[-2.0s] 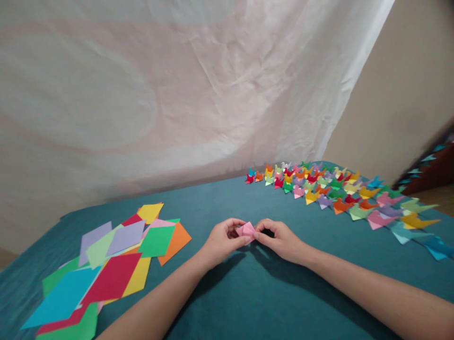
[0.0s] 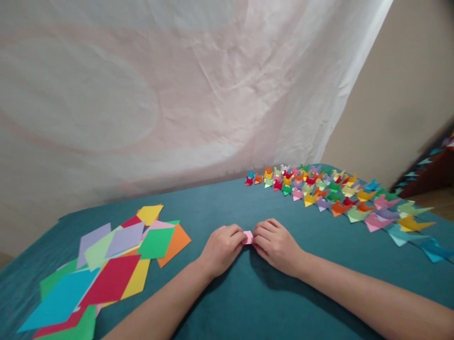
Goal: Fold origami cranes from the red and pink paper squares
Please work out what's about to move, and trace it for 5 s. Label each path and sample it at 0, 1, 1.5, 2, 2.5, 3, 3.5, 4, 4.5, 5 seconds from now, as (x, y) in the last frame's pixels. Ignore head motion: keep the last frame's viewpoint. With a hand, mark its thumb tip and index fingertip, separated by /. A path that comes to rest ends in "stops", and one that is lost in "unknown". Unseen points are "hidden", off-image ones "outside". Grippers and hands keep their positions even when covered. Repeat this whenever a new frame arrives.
left hand: (244, 241)/(246, 242) (245, 247)/(249, 248) (244, 242)/(246, 246) (243, 240)/(245, 243) (254, 265)/(255, 246) (260, 275)/(254, 245) stops
right hand: (254, 243)/(254, 245) (255, 241)/(255, 242) (255, 241)/(253, 244) (251, 241)/(253, 245) (253, 240)/(254, 243) (255, 239)/(255, 242) (272, 245)/(250, 246) (271, 249)/(250, 247) (265, 238)/(252, 237) (255, 239)/(252, 235)

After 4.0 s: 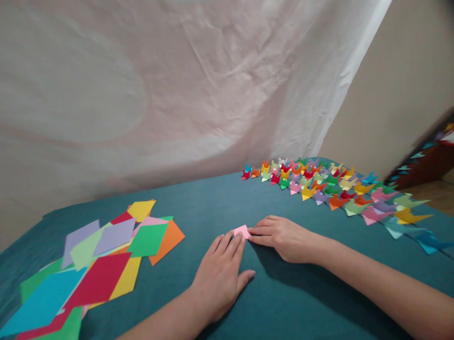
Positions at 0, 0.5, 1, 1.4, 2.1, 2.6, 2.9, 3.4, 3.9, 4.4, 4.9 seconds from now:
right hand: (267, 245)/(246, 243) (262, 234)/(248, 233) (251, 234)/(248, 231) (250, 237)/(246, 230) (257, 240)/(247, 237) (259, 242)/(246, 239) (258, 245)/(245, 240) (258, 245)/(245, 240) (259, 244)/(245, 241) (260, 244)/(246, 241) (257, 247)/(247, 241)

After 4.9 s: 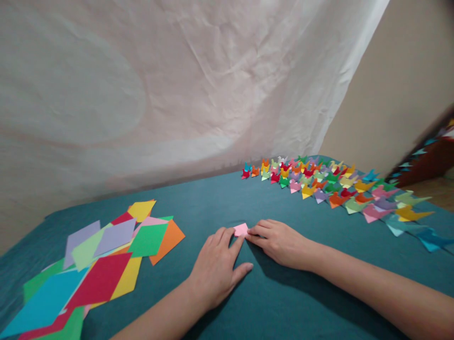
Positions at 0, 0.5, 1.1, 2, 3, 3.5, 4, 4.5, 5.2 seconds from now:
folded pink origami paper: (241, 230) (240, 230) (240, 231) (240, 231) (241, 230) (239, 231) (244, 233) (243, 238) (243, 239)
left hand: (251, 266)/(247, 238) (247, 259)/(243, 237) (241, 254)/(240, 239) (239, 253)/(240, 240) (239, 251)/(243, 234) (241, 251)/(241, 235) (239, 250)/(243, 233) stops
right hand: (257, 246)/(246, 240) (257, 247)/(246, 240) (257, 245)/(248, 241) (257, 242)/(240, 239) (256, 242)/(244, 241) (258, 240)/(244, 241) (260, 232)/(241, 225) (252, 237)/(244, 239) (251, 243)/(249, 246)

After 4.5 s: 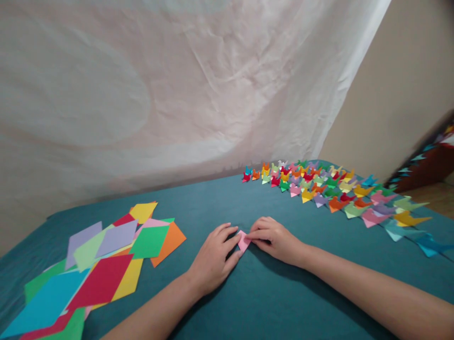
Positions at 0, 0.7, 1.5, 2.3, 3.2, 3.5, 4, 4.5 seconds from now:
left hand: (240, 253)/(246, 235) (240, 250)/(247, 246) (235, 259)/(249, 254) (231, 262)/(250, 256) (240, 268)/(250, 251) stops

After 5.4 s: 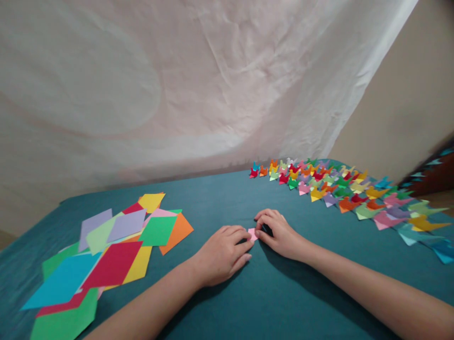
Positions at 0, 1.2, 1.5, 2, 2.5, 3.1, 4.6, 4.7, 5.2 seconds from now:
left hand: (252, 258)/(259, 244) (252, 257)/(259, 245) (252, 258)/(259, 245) (250, 257)/(258, 244) (250, 261)/(253, 250) (238, 255)/(248, 252) (248, 261)/(255, 247) stops
right hand: (259, 232)/(258, 232) (275, 242)/(256, 240) (271, 245)/(255, 243) (270, 246)/(252, 244) (269, 245)/(252, 242) (266, 246)/(252, 243) (263, 245)/(255, 244) (263, 244)/(255, 243) (267, 238)/(256, 240)

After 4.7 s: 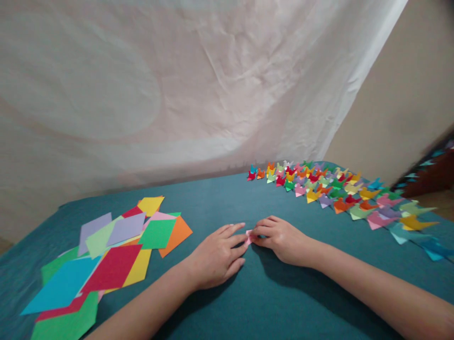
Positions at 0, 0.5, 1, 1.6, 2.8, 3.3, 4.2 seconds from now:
folded pink origami paper: (249, 237) (249, 237) (250, 236) (249, 236) (251, 237) (249, 227) (251, 222)
left hand: (245, 262)/(254, 246) (244, 264)/(255, 247) (246, 264)/(256, 247) (246, 264)/(256, 247) (255, 245)/(254, 227) (251, 232)/(248, 222) (252, 229)/(248, 238)
right hand: (261, 245)/(252, 244) (264, 239)/(253, 241) (259, 238)/(249, 236) (260, 238)/(249, 235) (258, 237)/(258, 232) (251, 228)/(252, 233) (259, 220)/(257, 228)

